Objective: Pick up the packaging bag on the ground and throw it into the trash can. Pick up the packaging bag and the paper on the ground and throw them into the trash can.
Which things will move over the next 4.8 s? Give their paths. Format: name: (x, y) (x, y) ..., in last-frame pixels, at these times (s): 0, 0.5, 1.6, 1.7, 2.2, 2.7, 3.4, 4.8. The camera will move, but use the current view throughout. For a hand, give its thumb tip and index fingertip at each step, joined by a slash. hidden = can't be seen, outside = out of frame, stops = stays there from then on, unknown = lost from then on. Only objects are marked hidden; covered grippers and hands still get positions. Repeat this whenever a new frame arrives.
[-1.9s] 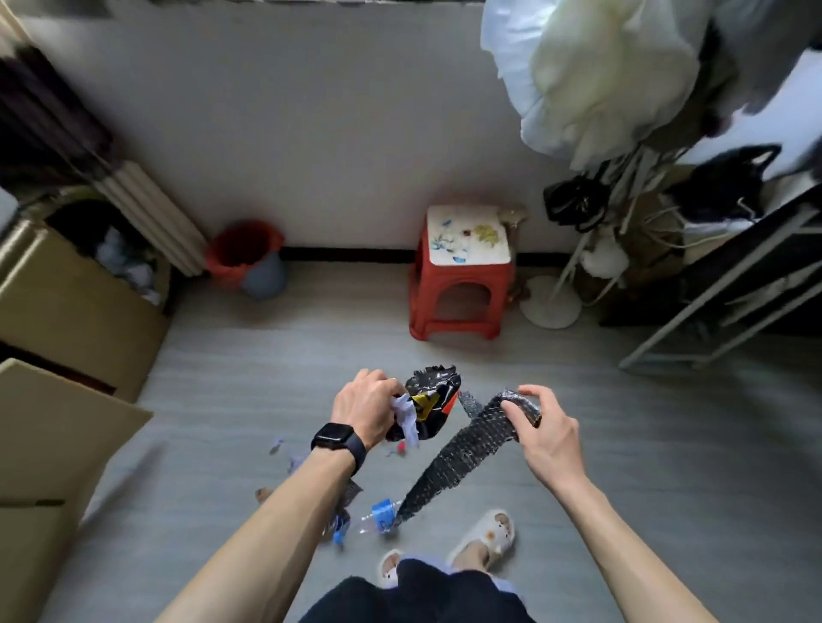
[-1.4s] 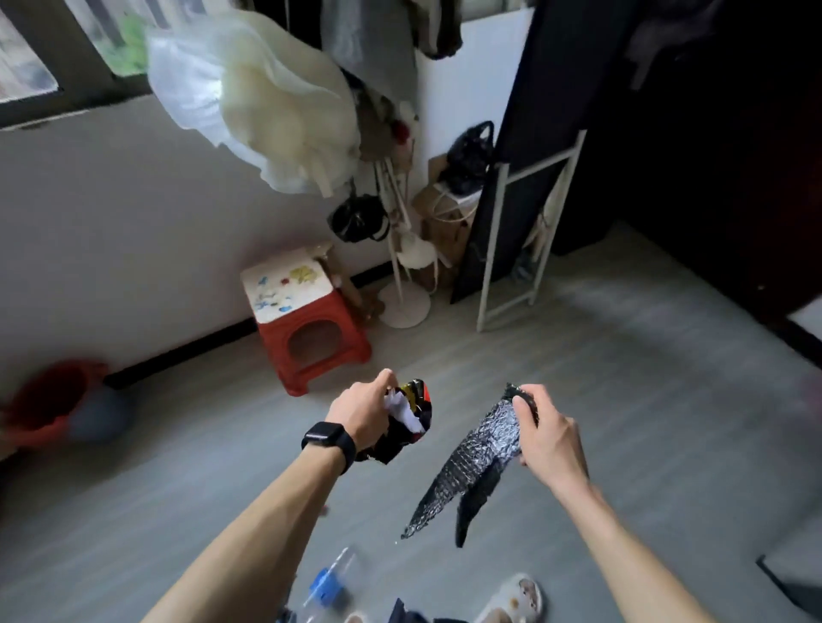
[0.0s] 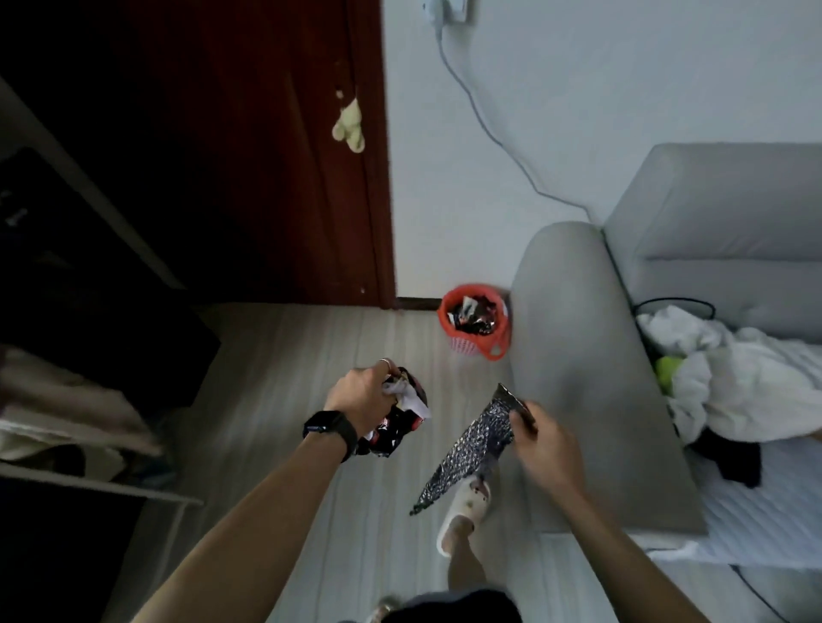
black snack bag with white paper: (397, 414) (452, 302) (459, 303) (459, 312) (463, 325) (462, 301) hidden hidden
long black bubble wrap bag: (475, 446) (511, 306) (479, 304) (477, 309) (480, 321) (480, 301) hidden hidden
left hand: (385, 390)/(394, 377) (446, 278)/(448, 275) (467, 315)/(467, 308) (467, 326)/(467, 317) (463, 335)/(465, 328) (467, 322)/(465, 309) (426, 264)/(420, 260) unknown
right hand: (514, 416)/(515, 415) (539, 289)/(537, 283) (482, 325)/(479, 322) (479, 328)/(475, 326) (477, 337)/(473, 333) (476, 324)/(477, 318) (454, 251)/(451, 249) outside

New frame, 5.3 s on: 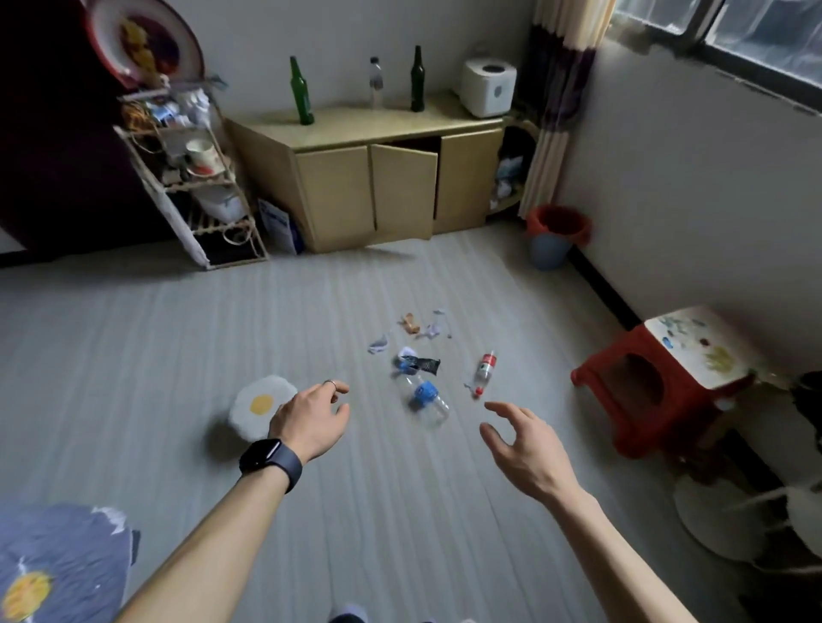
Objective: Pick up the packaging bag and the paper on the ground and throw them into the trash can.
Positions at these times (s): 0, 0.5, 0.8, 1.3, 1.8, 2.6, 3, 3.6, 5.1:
white plastic tray with black wrapper: (417, 361) (417, 361) (417, 361) (417, 361) (417, 361) (412, 361) (419, 352) (422, 341) (479, 375)
crumpled white paper: (378, 346) (378, 346) (378, 346) (378, 346) (378, 346) (379, 348) (375, 357) (404, 333) (514, 304)
orange-brown snack wrapper: (410, 322) (410, 322) (410, 322) (410, 322) (410, 322) (410, 322) (410, 322) (412, 325) (527, 310)
left hand: (344, 401)/(345, 387) (301, 282)/(304, 278) (319, 257)/(323, 256) (360, 262)/(364, 264) (375, 310)/(380, 309) (385, 337)/(387, 339) (371, 350)/(377, 351) (405, 328)/(407, 329) (507, 297)/(521, 305)
right hand: (482, 426)/(485, 405) (401, 295)/(410, 290) (402, 277)/(415, 277) (409, 278)/(422, 288) (411, 325)/(422, 336) (408, 358)/(416, 362) (416, 350)/(422, 352) (422, 342)/(427, 341) (455, 372)/(474, 373)

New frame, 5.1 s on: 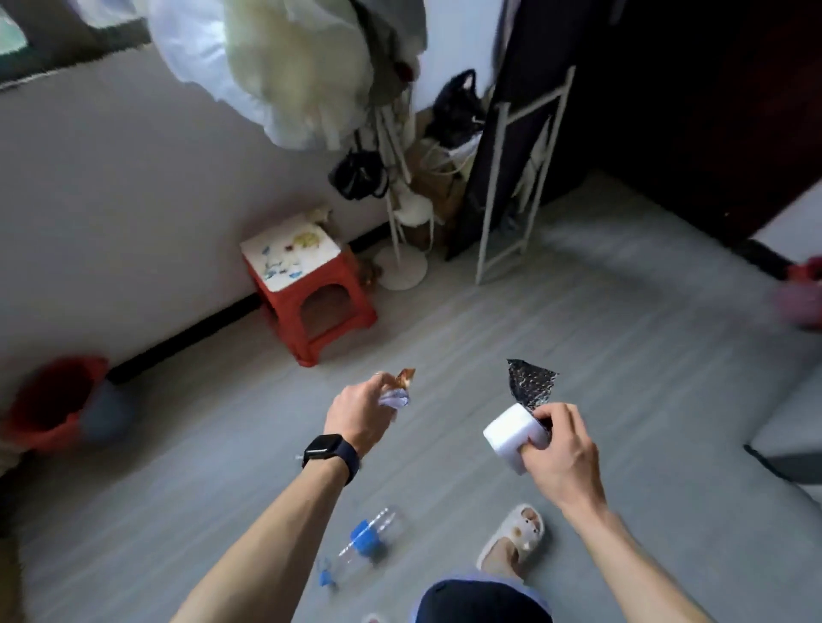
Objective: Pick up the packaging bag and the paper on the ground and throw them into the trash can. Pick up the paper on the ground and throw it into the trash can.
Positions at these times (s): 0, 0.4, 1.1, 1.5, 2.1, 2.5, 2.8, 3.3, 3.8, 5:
white plastic tray with black wrapper: (519, 419) (744, 332) outside outside outside outside outside outside outside hidden
crumpled white paper: (394, 398) (650, 280) outside outside outside outside hidden hidden hidden hidden
orange-brown snack wrapper: (405, 379) (661, 266) outside outside outside outside (821, 279) outside outside hidden
left hand: (390, 408)/(396, 389) (646, 280)/(647, 271) outside outside outside outside outside outside outside outside/(821, 153)
right hand: (532, 448)/(536, 421) (768, 355)/(774, 335) outside outside outside outside outside outside outside outside

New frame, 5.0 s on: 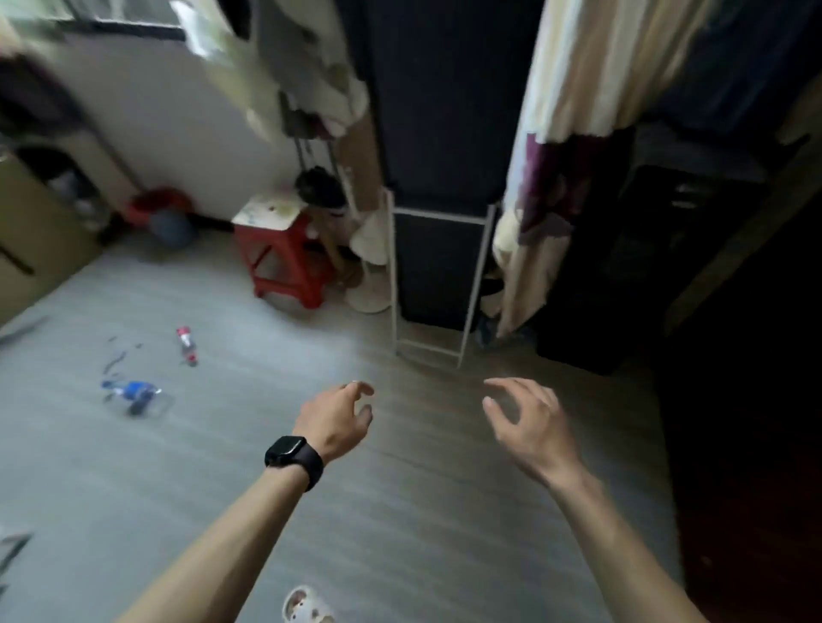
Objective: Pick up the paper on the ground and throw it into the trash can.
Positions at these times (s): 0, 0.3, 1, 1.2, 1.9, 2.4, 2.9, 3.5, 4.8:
long crumpled white paper: (116, 360) (116, 360) (116, 360) (116, 360) (116, 360) (116, 360) (120, 356) (110, 348) (59, 276)
tiny printed paper scrap: hidden (137, 345) (137, 345) (137, 345) (137, 345) (137, 345) (137, 345) hidden (73, 260)
left hand: (372, 406)/(375, 389) (111, 411)/(120, 399) outside outside outside (71, 331)/(78, 327) (108, 363)/(121, 350) (100, 340)/(105, 339) (38, 258)/(44, 261)
right hand: (488, 402)/(487, 385) (232, 372)/(234, 356) (81, 280)/(84, 272) (56, 266)/(59, 261) (56, 277)/(70, 275) (132, 331)/(145, 329) (175, 361)/(180, 360) (132, 341)/(129, 339) (68, 260)/(72, 258)

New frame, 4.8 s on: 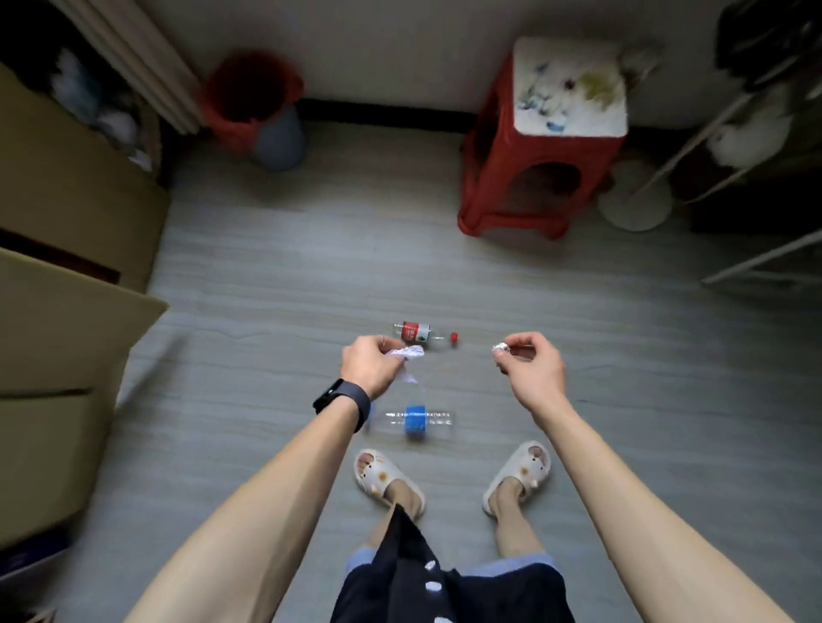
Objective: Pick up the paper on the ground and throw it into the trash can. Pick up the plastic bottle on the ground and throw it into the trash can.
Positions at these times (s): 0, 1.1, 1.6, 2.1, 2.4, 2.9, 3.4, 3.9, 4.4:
long crumpled white paper: (407, 356) outside outside outside outside outside outside stops
tiny printed paper scrap: (501, 348) outside outside outside outside outside hidden hidden hidden
left hand: (409, 353)/(405, 349) outside outside outside outside outside outside outside outside
right hand: (494, 352)/(502, 347) outside outside outside outside outside outside outside outside

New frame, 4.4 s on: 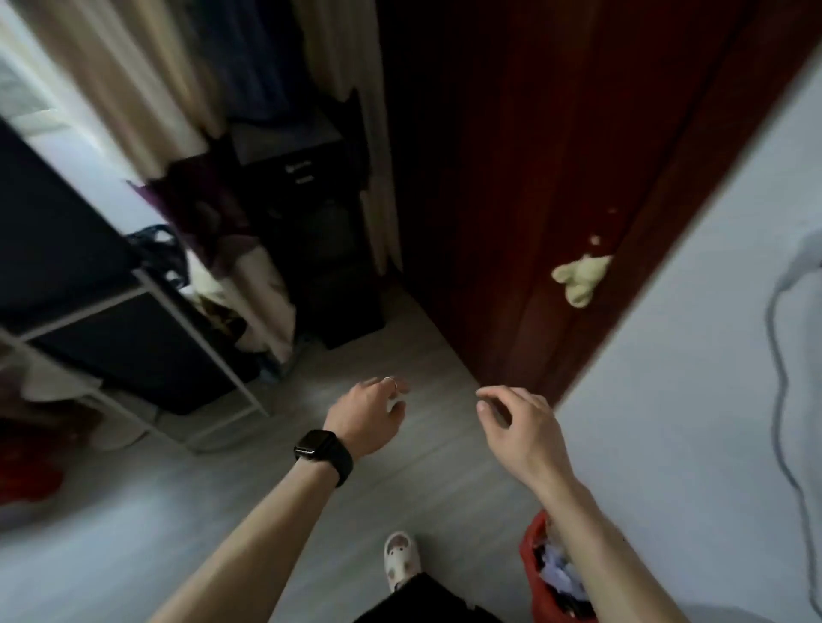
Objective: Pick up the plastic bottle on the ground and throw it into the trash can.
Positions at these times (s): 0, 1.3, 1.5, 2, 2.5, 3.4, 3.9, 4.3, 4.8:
left hand: (402, 399)/(408, 387) outside outside outside outside outside outside outside outside
right hand: (481, 409)/(477, 398) outside outside outside outside outside outside outside outside

